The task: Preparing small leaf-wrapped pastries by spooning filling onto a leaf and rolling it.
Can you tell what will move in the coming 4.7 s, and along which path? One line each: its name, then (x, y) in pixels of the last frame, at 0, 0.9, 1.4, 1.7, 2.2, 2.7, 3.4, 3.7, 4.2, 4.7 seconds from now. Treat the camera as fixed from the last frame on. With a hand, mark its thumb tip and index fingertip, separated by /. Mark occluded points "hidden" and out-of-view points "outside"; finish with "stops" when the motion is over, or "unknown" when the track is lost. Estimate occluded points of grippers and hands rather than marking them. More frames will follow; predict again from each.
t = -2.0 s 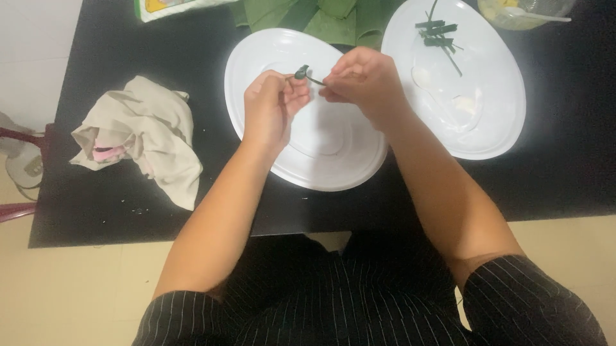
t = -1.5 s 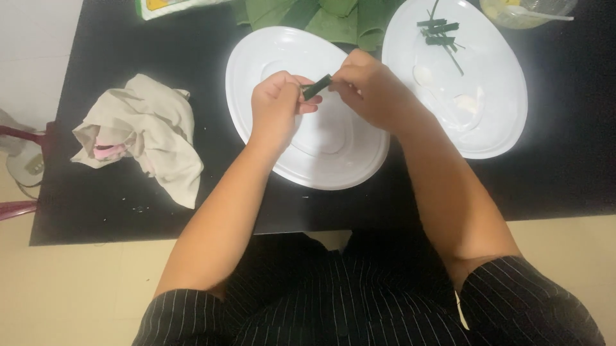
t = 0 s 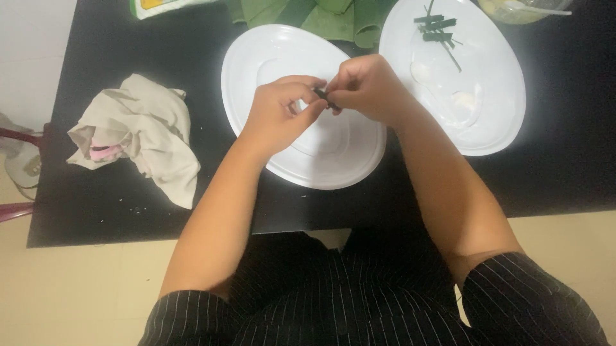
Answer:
rolled green leaf parcel tied with a strip: (325, 98) (304, 73) (313, 79) (313, 77) (314, 93) (308, 94) (320, 108) (318, 106) (307, 104) (304, 99)
left hand: (322, 103)/(321, 114) (283, 79)/(286, 86) (296, 87)/(282, 97) (294, 83)/(281, 97) (304, 86)/(288, 99) (300, 70)/(296, 90) (314, 83)/(319, 94) (308, 86)/(316, 94) (298, 80)/(305, 86) (290, 69)/(297, 81)
right hand: (333, 98)/(342, 104) (301, 93)/(302, 89) (313, 83)/(333, 91) (316, 86)/(342, 90) (325, 87)/(350, 106) (320, 100)/(343, 99) (320, 94)/(329, 89) (315, 88)/(323, 79) (302, 94)/(308, 80) (305, 88)/(309, 85)

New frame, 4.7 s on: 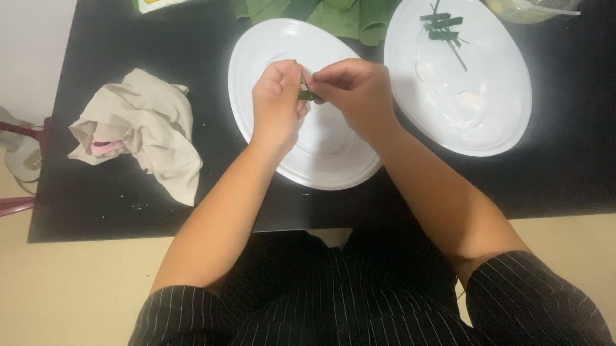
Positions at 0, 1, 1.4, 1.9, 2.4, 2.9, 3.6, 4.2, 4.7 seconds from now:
rolled green leaf parcel tied with a strip: (308, 95) (316, 87) (319, 95) (320, 95) (320, 95) (321, 97) (324, 107) (332, 104) (321, 101)
left hand: (295, 64)/(302, 77) (324, 90)/(322, 77) (309, 79)/(314, 85) (324, 92)/(331, 91) (316, 84)/(317, 93) (306, 84)/(318, 85) (309, 100)/(319, 100) (322, 95)/(327, 97) (305, 93)/(310, 111)
right hand: (310, 84)/(314, 81) (321, 76)/(325, 75) (313, 82)/(317, 80) (323, 83)/(323, 77) (318, 83)/(321, 83) (320, 80)/(318, 80) (324, 91)/(321, 88) (328, 81)/(328, 79) (324, 84)/(323, 91)

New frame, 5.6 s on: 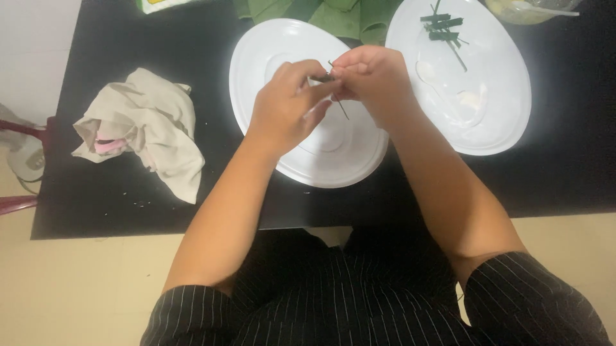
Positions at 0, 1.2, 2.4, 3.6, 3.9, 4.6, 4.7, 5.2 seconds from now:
rolled green leaf parcel tied with a strip: (324, 79) (336, 96) (323, 94) (319, 103) (319, 101) (322, 110) stops
left hand: (326, 96)/(334, 82) (329, 88)/(331, 97) (319, 85)/(326, 89) (315, 85)/(320, 96) (313, 81)/(321, 88) (309, 99)/(315, 99) stops
right hand: (331, 72)/(335, 70) (331, 73)/(329, 74) (322, 78)/(323, 78) (316, 91)/(322, 92) (322, 90)/(315, 90) (319, 99)/(315, 83) (318, 98)/(313, 99) (323, 106)/(315, 103)

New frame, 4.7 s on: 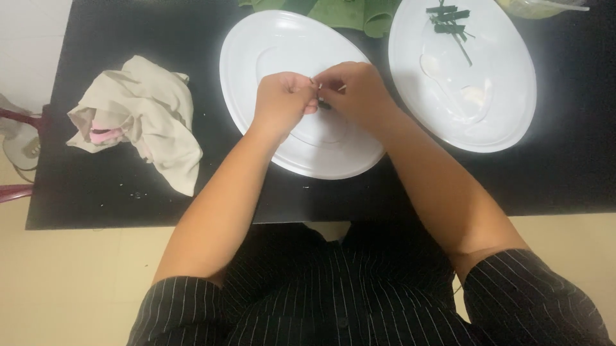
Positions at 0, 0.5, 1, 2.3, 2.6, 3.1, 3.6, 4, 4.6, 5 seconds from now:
rolled green leaf parcel tied with a strip: (324, 103) (322, 106) (321, 106) (321, 108) (322, 102) (325, 102) (327, 98) (325, 87) (326, 78) (332, 70)
left hand: (312, 88)/(314, 92) (313, 91)/(318, 95) (312, 90)/(320, 95) (315, 92)/(319, 94) (317, 88)/(318, 95) (317, 89)/(318, 93) (319, 85)/(319, 91) (317, 79)/(319, 80) (321, 79)/(326, 80) (322, 70)/(326, 70)
right hand: (320, 90)/(314, 91) (325, 99)/(317, 95) (324, 91)/(319, 96) (329, 97)/(327, 98) (326, 92)/(319, 94) (328, 93)/(320, 94) (322, 89)/(317, 89) (329, 75)/(321, 71) (335, 67)/(341, 60) (340, 54)/(365, 56)

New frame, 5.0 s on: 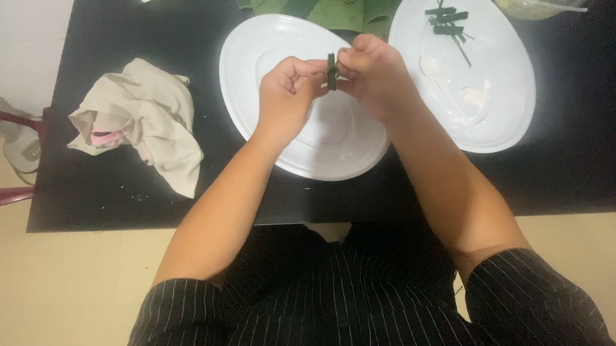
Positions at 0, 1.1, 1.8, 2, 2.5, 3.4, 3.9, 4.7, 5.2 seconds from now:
rolled green leaf parcel tied with a strip: (331, 72) (333, 61) (323, 67) (323, 74) (328, 69) (455, 47) (450, 38) (442, 31) (436, 26)
left hand: (321, 73)/(325, 72) (315, 72)/(318, 78) (304, 67)/(309, 70) (308, 70)/(312, 72) (320, 79)/(314, 65) (310, 73)/(315, 70) (312, 75)/(319, 74) (303, 65)/(307, 67) (293, 62)/(302, 64)
right hand: (339, 57)/(363, 58) (355, 47)/(386, 57) (351, 43)/(342, 52) (328, 70)/(327, 73) (337, 60)/(337, 63) (476, 43)/(472, 51) (464, 60)/(448, 54) (401, 8)/(400, 11) outside

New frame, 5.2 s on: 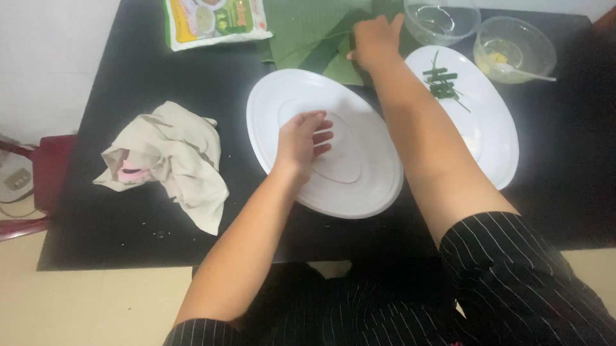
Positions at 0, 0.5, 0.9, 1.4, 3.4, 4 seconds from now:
small square of banana leaf: hidden (351, 45) (355, 45) (359, 50) (318, 121) (317, 117)
left hand: (320, 114)/(325, 114) (323, 115)/(328, 116) (323, 115)/(328, 117) (314, 110)/(322, 104) (299, 110)/(320, 108) (278, 102)/(322, 98)
right hand: (347, 56)/(362, 49) (352, 57)/(365, 44) (377, 32)/(365, 40) (373, 39)/(375, 40) (457, 22)/(445, 24) (354, 127)/(356, 126)

